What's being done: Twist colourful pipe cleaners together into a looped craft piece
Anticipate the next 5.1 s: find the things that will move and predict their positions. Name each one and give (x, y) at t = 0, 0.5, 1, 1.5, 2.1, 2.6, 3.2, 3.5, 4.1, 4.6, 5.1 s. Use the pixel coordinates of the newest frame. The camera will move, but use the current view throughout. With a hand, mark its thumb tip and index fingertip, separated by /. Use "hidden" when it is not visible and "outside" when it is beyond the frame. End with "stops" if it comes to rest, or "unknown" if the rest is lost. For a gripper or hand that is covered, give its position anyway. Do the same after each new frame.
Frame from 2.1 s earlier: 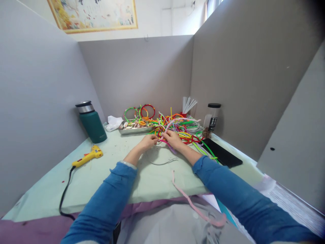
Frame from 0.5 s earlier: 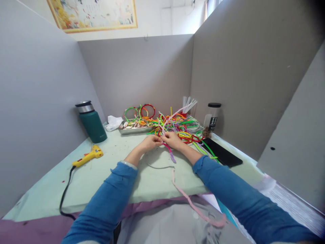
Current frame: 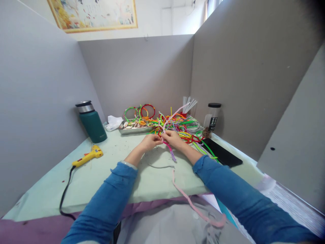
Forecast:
thin hoop wrapped with pink and purple pipe cleaners: (162, 141) (162, 141) (163, 141) (163, 136) (164, 136) (161, 133) (150, 127) (140, 125) (160, 142) stops
left hand: (163, 142)/(161, 143) (165, 143)/(162, 144) (163, 143)/(162, 144) (162, 136)/(162, 137) (164, 135)/(165, 135) (160, 130)/(160, 130) (149, 124)/(147, 127) (142, 122)/(140, 125) (162, 141)/(159, 144) stops
right hand: (162, 135)/(165, 139) (162, 135)/(165, 140) (162, 135)/(165, 140) (162, 133)/(164, 138) (161, 135)/(163, 139) (159, 140)/(157, 140) (169, 143)/(164, 144) (172, 137)/(168, 137) (161, 139)/(162, 140) stops

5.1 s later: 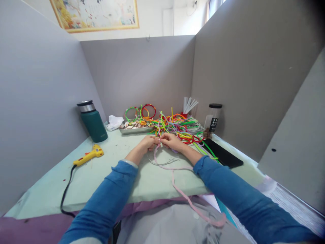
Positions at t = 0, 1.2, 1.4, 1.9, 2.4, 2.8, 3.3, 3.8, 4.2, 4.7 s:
left hand: (162, 143)/(160, 143) (164, 144)/(160, 143) (162, 143)/(160, 143) (160, 143)/(161, 140) (160, 141)/(161, 140) (160, 139)/(159, 141) (161, 138)/(158, 140) (161, 138)/(159, 142) (161, 140)/(156, 142) (159, 134)/(157, 138)

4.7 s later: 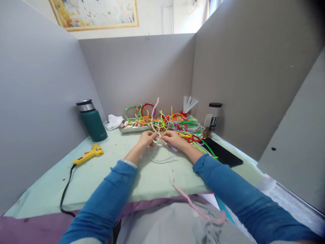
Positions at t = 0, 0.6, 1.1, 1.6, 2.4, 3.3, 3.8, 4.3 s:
thin hoop wrapped with pink and purple pipe cleaners: (159, 139) (161, 137) (160, 137) (158, 130) (155, 132) (159, 142) stops
left hand: (159, 133)/(157, 137) (159, 136)/(161, 134) (159, 134)/(160, 135) (155, 127)/(155, 127) (157, 132)/(157, 134) (162, 141)/(161, 144) (162, 142)/(161, 147) (160, 144)/(160, 143)

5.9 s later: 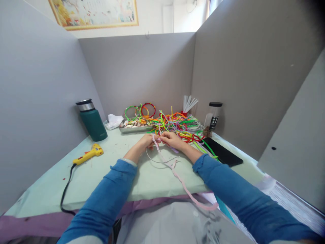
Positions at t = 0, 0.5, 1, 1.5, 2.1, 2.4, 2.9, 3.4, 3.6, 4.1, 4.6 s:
single pale pink pipe cleaner: (190, 197) (190, 197) (190, 197) (190, 197) (186, 184) (192, 165) (179, 123) stops
left hand: (161, 134)/(162, 141) (158, 131)/(160, 142) (161, 135)/(159, 133) (161, 137)/(162, 135) (157, 135)/(159, 135) (157, 135)/(158, 135) (158, 134)/(159, 134) (159, 135)/(160, 135) (159, 134)/(159, 135) (162, 135)/(159, 140) (160, 136)/(160, 139)
right hand: (161, 138)/(162, 141) (159, 139)/(161, 141) (162, 135)/(164, 137) (162, 136)/(164, 138) (175, 162)/(184, 163) (178, 149)/(186, 153) (160, 136)/(161, 138) (161, 136)/(161, 138) (161, 135)/(161, 138) (161, 136)/(160, 136) (163, 136)/(159, 135)

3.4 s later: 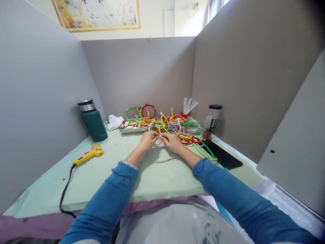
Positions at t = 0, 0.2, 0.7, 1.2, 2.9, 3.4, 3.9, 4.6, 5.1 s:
left hand: (159, 136)/(160, 137) (159, 136)/(159, 137) (162, 137)/(159, 142) (160, 138)/(160, 141) (160, 135)/(159, 138) (161, 137)/(157, 140) (161, 136)/(160, 140) (151, 124)/(155, 131) (159, 137)/(161, 136)

